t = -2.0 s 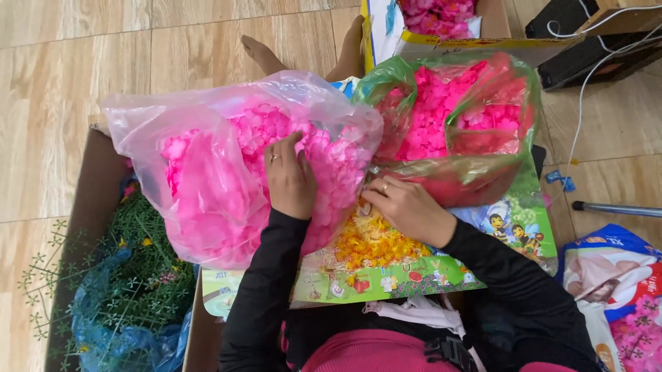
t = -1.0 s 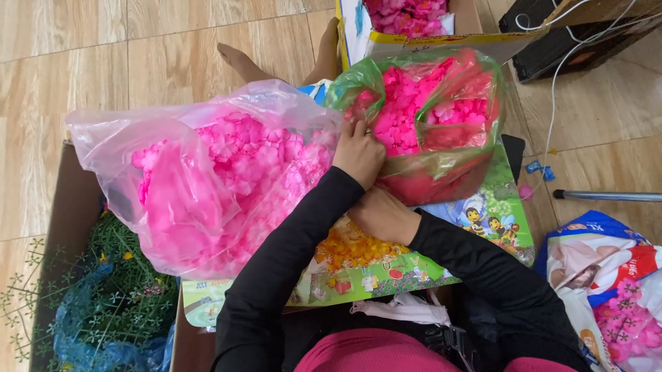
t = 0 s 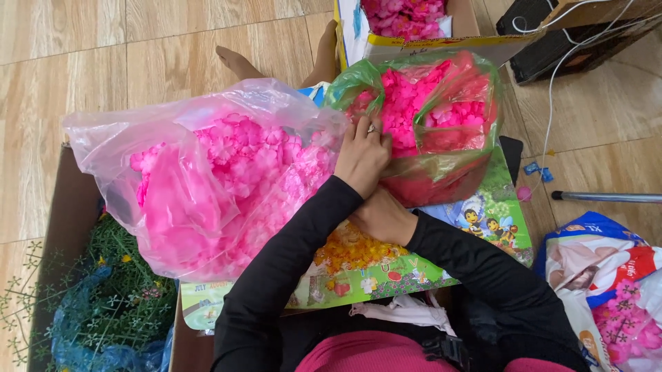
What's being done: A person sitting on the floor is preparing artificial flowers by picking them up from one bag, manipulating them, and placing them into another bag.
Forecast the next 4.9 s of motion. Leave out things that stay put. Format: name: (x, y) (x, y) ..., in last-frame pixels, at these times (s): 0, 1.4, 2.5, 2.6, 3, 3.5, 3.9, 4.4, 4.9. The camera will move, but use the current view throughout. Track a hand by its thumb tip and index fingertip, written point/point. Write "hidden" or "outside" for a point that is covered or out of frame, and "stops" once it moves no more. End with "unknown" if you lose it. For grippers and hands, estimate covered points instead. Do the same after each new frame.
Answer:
pink artificial flower: hidden (339, 175) (338, 188) (341, 188) (344, 179) (337, 177) (345, 183) (355, 186) (355, 193)
yellow flower center: hidden hidden hidden hidden (376, 184) (368, 190) (353, 193) hidden hidden
left hand: (380, 144)/(383, 140) (343, 179)/(344, 173) (327, 183)/(339, 176) (332, 188)/(345, 176) (337, 183)/(344, 172) (327, 173)/(333, 164) (339, 183)/(345, 171) (344, 187)/(351, 182) (343, 187)/(352, 188)
right hand: (337, 210)/(356, 216) (365, 189)/(350, 183) (348, 194)/(350, 200) (349, 191)/(352, 195) (365, 186)/(370, 180) (361, 191)/(366, 180) (350, 195)/(354, 185) (354, 193)/(357, 193) (355, 195)/(358, 196)

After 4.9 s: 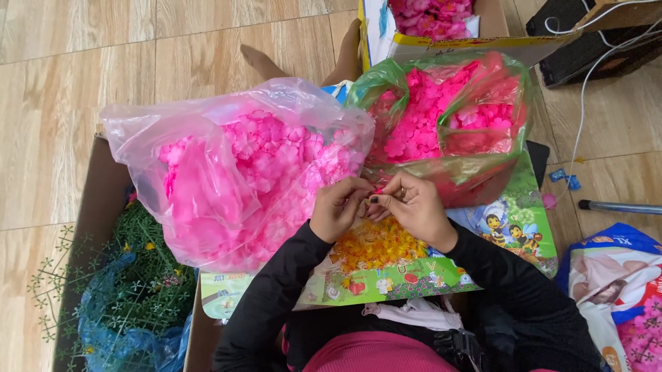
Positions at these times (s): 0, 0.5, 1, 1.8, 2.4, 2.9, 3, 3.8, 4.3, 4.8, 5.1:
pink artificial flower: (376, 192) (383, 191) (364, 199) (373, 192) (374, 186) (359, 202) (358, 203) (358, 204) (357, 207) (364, 200) (367, 197)
left hand: (365, 187)/(374, 188) (369, 191)/(377, 189) (298, 153)/(294, 150) (364, 187)/(374, 184) (339, 170)/(344, 147) (322, 153)/(320, 149) (315, 148)/(314, 147) (308, 149)/(295, 149) (294, 149)/(294, 139) (359, 182)/(365, 173) (364, 185)/(374, 178)
right hand: (376, 194)/(380, 196) (373, 195)/(384, 170) (361, 203)/(366, 194) (366, 196)/(375, 195) (370, 186)/(376, 176) (353, 204)/(361, 203) (355, 205)/(362, 204) (356, 206)/(362, 206) (358, 210)/(359, 208) (365, 199)/(368, 197) (368, 193)/(368, 201)

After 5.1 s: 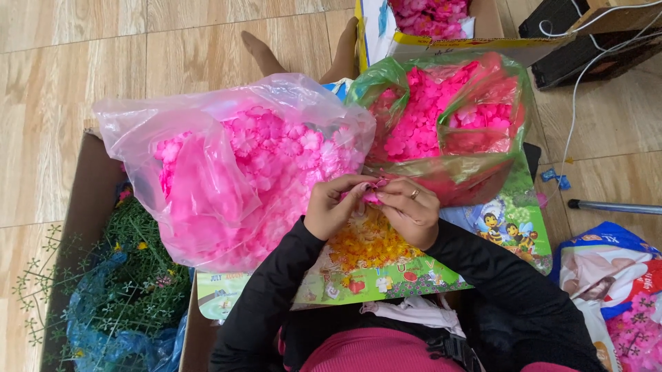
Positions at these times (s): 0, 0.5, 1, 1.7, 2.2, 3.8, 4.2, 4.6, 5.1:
pink artificial flower: (371, 195) (379, 193) (378, 192) (364, 223) (362, 227) hidden hidden hidden hidden
left hand: (368, 184)/(378, 176) (369, 183)/(384, 179) (365, 185)/(359, 158) (366, 187)/(363, 164) (370, 188)/(374, 174) (328, 332)/(340, 321) (380, 271)/(399, 264) (411, 150)/(419, 143) (411, 151)/(410, 153)
right hand: (373, 192)/(373, 199) (376, 189)/(383, 196) (376, 192)/(384, 188) (367, 225)/(365, 224) (364, 229)/(362, 228) (365, 195)/(356, 194) (362, 197)/(355, 191) (367, 238)/(356, 232) (372, 238)/(364, 231)

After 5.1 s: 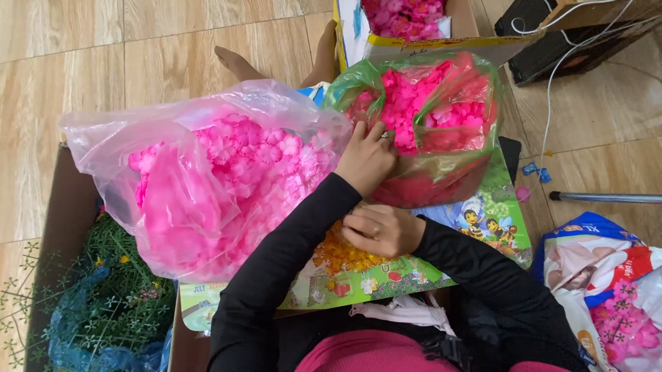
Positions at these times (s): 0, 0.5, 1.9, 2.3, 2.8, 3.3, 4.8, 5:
pink artificial flower: hidden hidden (364, 182) (358, 189) (353, 199) (350, 195) (340, 202) (339, 201)
left hand: (388, 151)/(388, 153) (366, 163)/(371, 155) (356, 193)/(365, 180) (276, 179)/(291, 151) (306, 177)/(316, 164) (341, 189)/(345, 175) (275, 150)/(247, 144) (274, 157)/(269, 141)
right hand: (350, 240)/(342, 233) (366, 202)/(361, 197) (361, 193)/(371, 181) (366, 190)/(358, 180) (356, 202)/(352, 194) (353, 198)/(350, 196) (343, 204)/(343, 202) (344, 202)/(344, 201)

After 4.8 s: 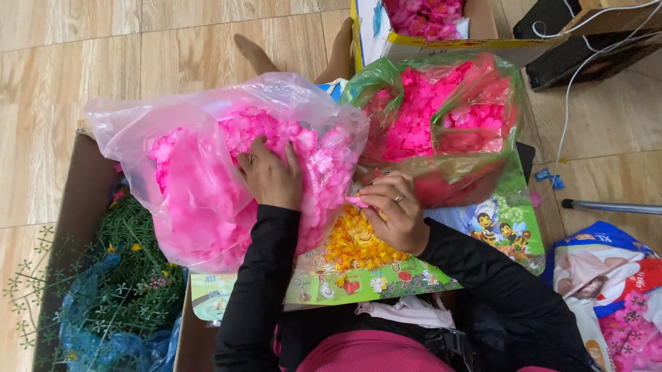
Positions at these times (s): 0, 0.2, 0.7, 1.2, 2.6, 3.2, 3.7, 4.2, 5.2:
pink artificial flower: (357, 200) (356, 199) (355, 202) (356, 204) (366, 198) (365, 193) (374, 189) (389, 188) hidden
left hand: (291, 145)/(265, 138) (290, 153)/(287, 137) (298, 155)/(286, 134) (305, 155)/(313, 152) (352, 196)/(367, 168) (358, 184)/(365, 179) (365, 186)/(373, 185) (357, 186)/(352, 165) (354, 172)/(359, 163)
right hand: (360, 202)/(360, 201) (361, 201)/(361, 199) (360, 202)/(359, 203) (359, 205)/(358, 204) (368, 203)/(367, 200) (370, 195)/(369, 194) (377, 192)/(378, 192) (394, 182)/(401, 172) (355, 212)/(353, 207)

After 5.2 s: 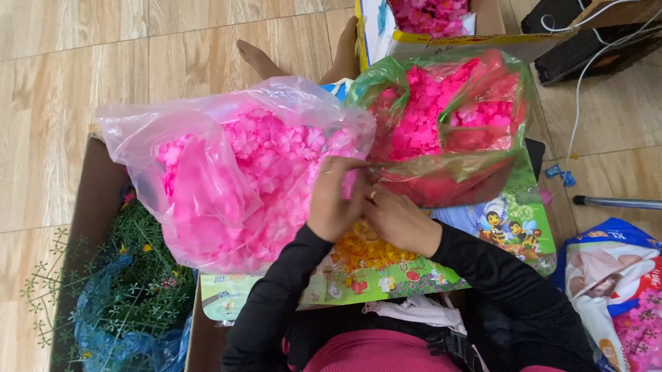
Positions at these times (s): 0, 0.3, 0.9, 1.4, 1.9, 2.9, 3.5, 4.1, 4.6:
dark pink fabric petal: hidden hidden hidden hidden (378, 138) (364, 191) (363, 195) (351, 187) (366, 185)
left hand: (362, 170)/(367, 162) (405, 150)/(411, 141) (427, 148)/(410, 150) (439, 163)/(412, 150) (383, 150)/(376, 147) (366, 202)/(364, 197) (369, 196)/(374, 192) (364, 190)/(361, 178) (359, 184)/(377, 172)
right hand: (362, 211)/(361, 206) (367, 216)/(373, 217) (370, 211)/(382, 221) (370, 211)/(379, 222) (391, 185)/(386, 185) (372, 188)/(375, 189) (375, 193)/(375, 192) (364, 199)/(363, 201) (369, 193)/(369, 197)

